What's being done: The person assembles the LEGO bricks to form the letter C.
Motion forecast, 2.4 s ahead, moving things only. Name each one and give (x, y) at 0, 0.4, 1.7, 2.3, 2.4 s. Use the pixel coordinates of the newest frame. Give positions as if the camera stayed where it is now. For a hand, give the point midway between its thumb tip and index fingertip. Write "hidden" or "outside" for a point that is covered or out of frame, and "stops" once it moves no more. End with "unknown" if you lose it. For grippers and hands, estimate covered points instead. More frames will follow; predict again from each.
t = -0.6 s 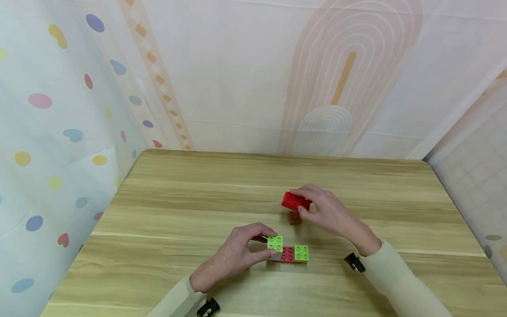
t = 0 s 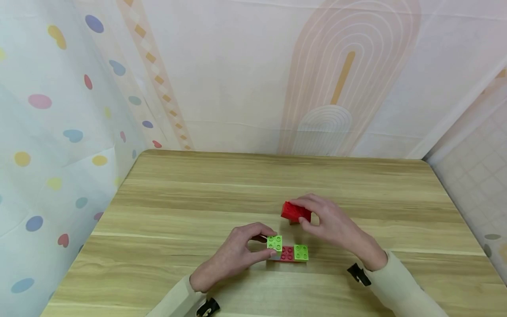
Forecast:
red 2x4 LEGO brick: (296, 212) (296, 218) (291, 240) stops
right hand: (283, 210) (283, 216) (278, 237) (276, 244) (276, 244)

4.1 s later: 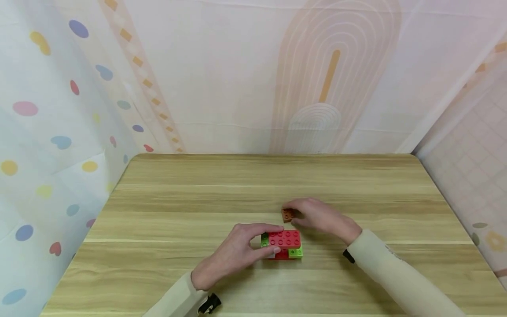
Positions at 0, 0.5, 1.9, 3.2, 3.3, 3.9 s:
brown 2x2 LEGO brick: (288, 215) (293, 214) (298, 232) (302, 240) stops
right hand: (275, 214) (280, 213) (286, 231) (283, 241) stops

